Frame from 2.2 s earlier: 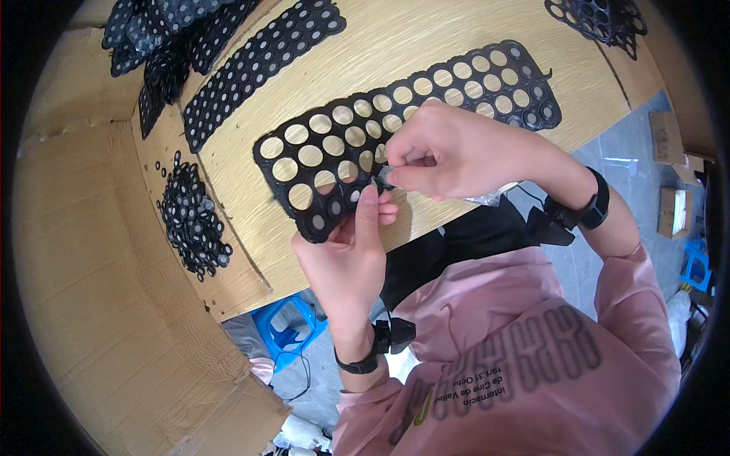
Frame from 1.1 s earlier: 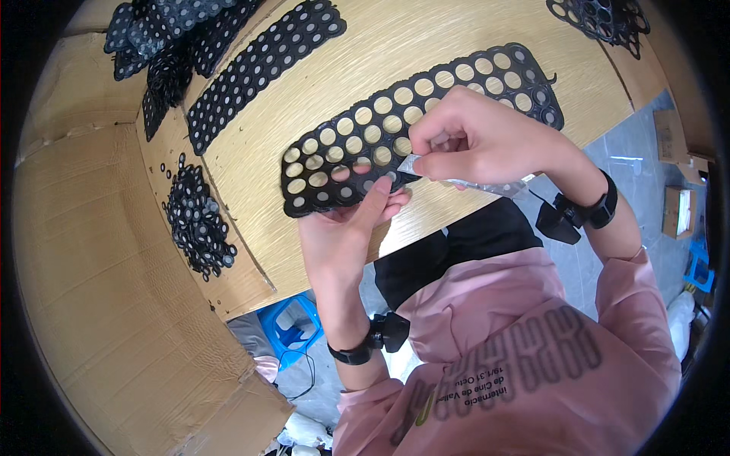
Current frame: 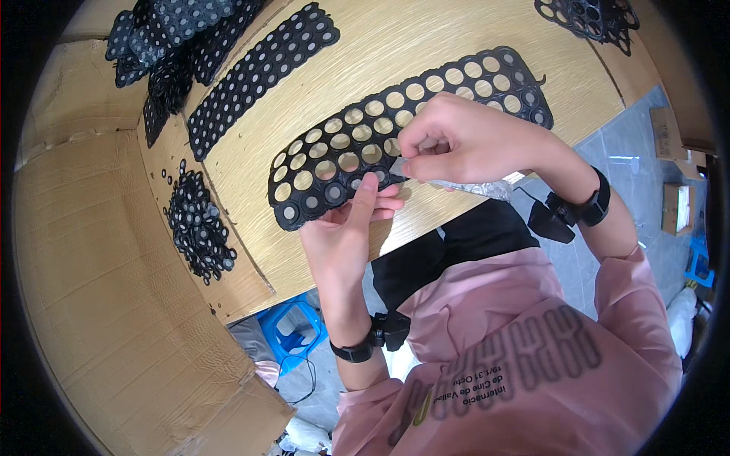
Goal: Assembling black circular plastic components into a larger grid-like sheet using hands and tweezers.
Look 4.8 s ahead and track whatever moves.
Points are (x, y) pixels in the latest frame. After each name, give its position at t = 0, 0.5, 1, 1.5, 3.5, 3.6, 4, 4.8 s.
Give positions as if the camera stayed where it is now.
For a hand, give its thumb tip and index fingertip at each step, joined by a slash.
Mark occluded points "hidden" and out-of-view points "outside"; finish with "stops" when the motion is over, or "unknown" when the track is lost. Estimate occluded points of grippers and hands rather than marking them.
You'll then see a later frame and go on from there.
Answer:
black perforated grid sheet: (395, 125) (387, 125) (398, 121) (401, 128) (407, 118) (407, 118) (409, 117) (400, 120)
flat metal blade tool: (454, 184) (471, 194) (468, 173) (475, 176) (484, 168) (484, 168) (489, 170) (488, 182)
left hand: (369, 178)/(371, 173) (383, 182)/(376, 176) (391, 176)/(373, 170) (400, 176)/(383, 170) (404, 157)/(401, 161) (402, 155)/(400, 158) (409, 161)/(400, 162) (408, 164)/(399, 155)
right hand: (412, 173)/(437, 174) (417, 172)/(443, 174) (424, 163)/(444, 168) (434, 168)/(453, 173) unknown

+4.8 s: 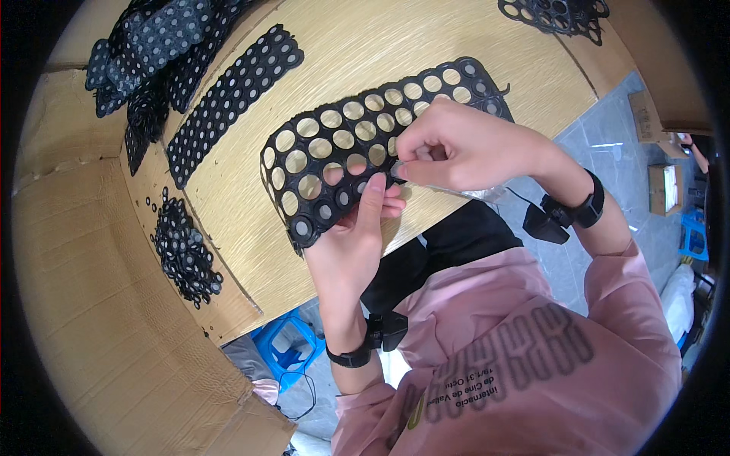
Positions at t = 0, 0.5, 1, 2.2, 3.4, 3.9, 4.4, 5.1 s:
flat metal blade tool: (459, 190) (456, 182) (469, 173) (468, 181) (486, 170) (486, 169) (482, 172) (476, 155)
left hand: (377, 180)/(369, 171) (373, 179)/(364, 174) (400, 166)/(399, 179) (391, 170)/(395, 169) (415, 157)/(420, 171) (405, 159)/(417, 178) (402, 164)/(393, 152) (409, 151)/(417, 162)
right hand: (414, 175)/(441, 173) (418, 170)/(441, 171) (430, 160)/(459, 166) (423, 166)/(458, 164) (446, 149)/(476, 159) (448, 153)/(481, 151) (442, 155)/(478, 147) (459, 145)/(489, 162)

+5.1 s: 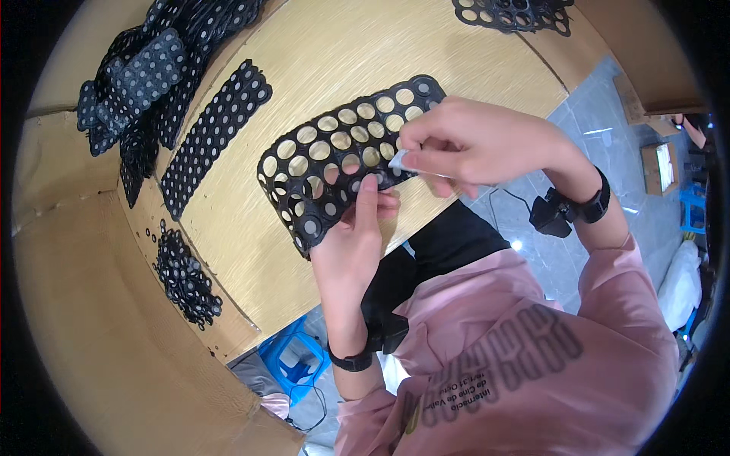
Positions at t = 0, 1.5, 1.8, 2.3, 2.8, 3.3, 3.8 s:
flat metal blade tool: (433, 173) (445, 169) (444, 172) (429, 178) (411, 166) (421, 138) (431, 150)
left hand: (371, 176)/(383, 183) (382, 169)/(383, 168) (383, 173)/(370, 166) (384, 177)/(370, 169) (382, 170)/(362, 164) (406, 157)/(402, 165) (416, 161)/(413, 174)
right hand: (414, 166)/(448, 178) (416, 155)/(448, 172) (427, 162)/(451, 178) (418, 165)/(443, 178) (430, 157)/(451, 170) (422, 130)/(454, 153) (429, 143)/(454, 159)

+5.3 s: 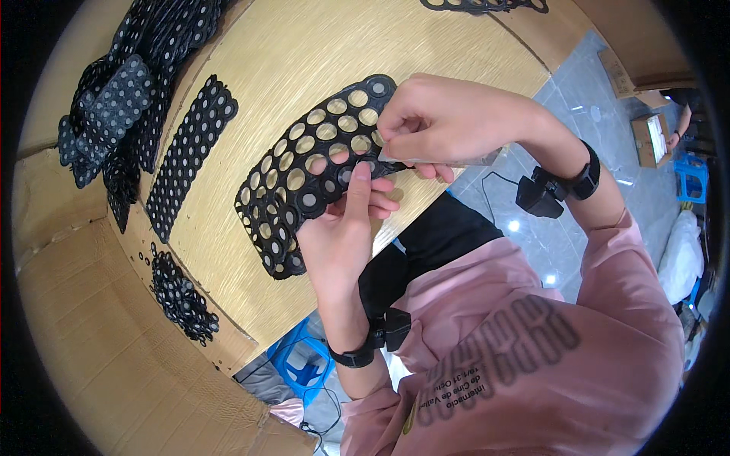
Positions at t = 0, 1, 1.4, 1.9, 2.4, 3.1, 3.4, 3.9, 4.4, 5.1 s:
black perforated grid sheet: (306, 157) (302, 153) (304, 146) (307, 147) (313, 138) (311, 143) (309, 149) (308, 152) (306, 153) (307, 159)
flat metal blade tool: (439, 162) (386, 164) (413, 158) (452, 150) (452, 156) (461, 152) (461, 154) (459, 159) (411, 156) (434, 131)
left hand: (362, 166)/(359, 161) (372, 162)/(384, 172) (368, 162)/(382, 183) (397, 161)/(374, 187) (381, 151)/(381, 164) (384, 154)/(385, 156) (385, 156)/(384, 156) (380, 161)/(371, 153) (381, 161)/(375, 156) (387, 164)/(372, 151)
right hand: (394, 151)/(428, 159) (409, 155)/(426, 155) (401, 150)/(426, 148) (407, 136)/(435, 151) (411, 139)/(440, 149) (414, 142)/(442, 152) (412, 143)/(441, 153) (424, 146)/(444, 158) (427, 146)/(448, 148) (420, 159)/(435, 156)

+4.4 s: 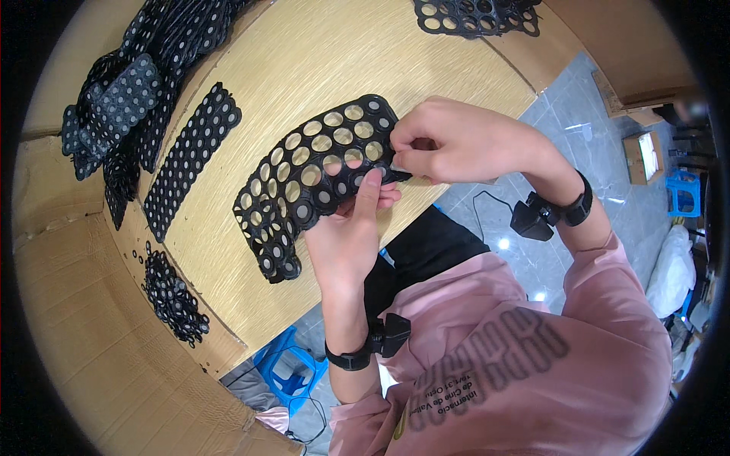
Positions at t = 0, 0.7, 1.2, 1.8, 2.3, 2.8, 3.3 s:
black perforated grid sheet: (303, 164) (305, 170) (309, 169) (250, 281) (255, 295) (253, 275) (227, 300)
flat metal blade tool: (401, 171) (428, 144) (447, 125) (419, 82) (398, 54) stops
left hand: (373, 175)/(368, 170) (379, 177)/(365, 165) (373, 158)/(363, 157) (363, 375)/(341, 375) (330, 423)/(312, 427) (286, 277)/(250, 275) (254, 279)/(236, 279)
right hand: (417, 162)/(436, 165) (410, 173)/(424, 171) (427, 113)/(444, 118) (352, 55)/(351, 33) (299, 261)/(261, 244) (304, 252)/(275, 234) (320, 249)/(298, 227)

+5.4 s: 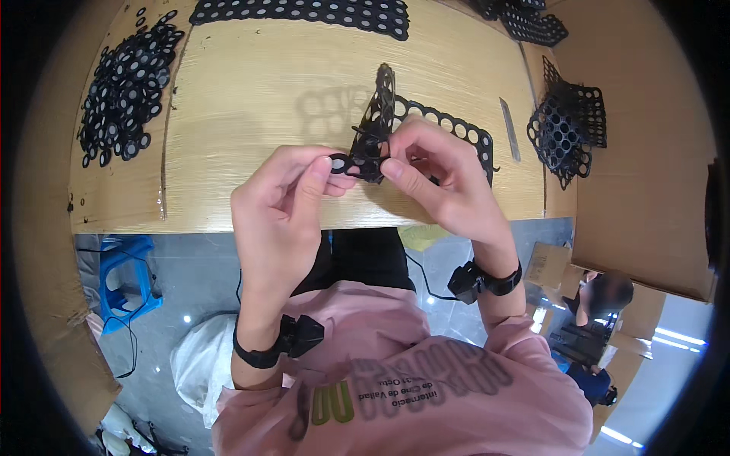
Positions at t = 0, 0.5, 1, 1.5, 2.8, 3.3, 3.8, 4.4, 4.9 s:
black perforated grid sheet: (401, 128) (415, 108) (457, 117) (477, 112) (379, 105) (345, 91) (345, 116) (344, 120) (363, 119)
small black ring component: (338, 164) (302, 164) (162, 136) (129, 130) hidden hidden hidden hidden hidden
small black ring component: hidden hidden hidden hidden hidden hidden (334, 131) (308, 130) (157, 119)
left hand: (328, 164)/(338, 158) (284, 165)/(291, 161) (157, 131)/(166, 123) (162, 83)/(154, 76) (118, 114)/(117, 103) (343, 142)/(331, 113) (337, 139)/(320, 122) (292, 134)/(293, 128) (147, 125)/(150, 121)
right hand: (384, 172)/(391, 162) (364, 158)/(367, 149) (393, 126)/(394, 136) (381, 115)/(411, 122) (381, 119)/(392, 101) (351, 103)/(357, 79) (360, 132)/(346, 80) (361, 139)/(345, 90) (382, 128)/(370, 94)

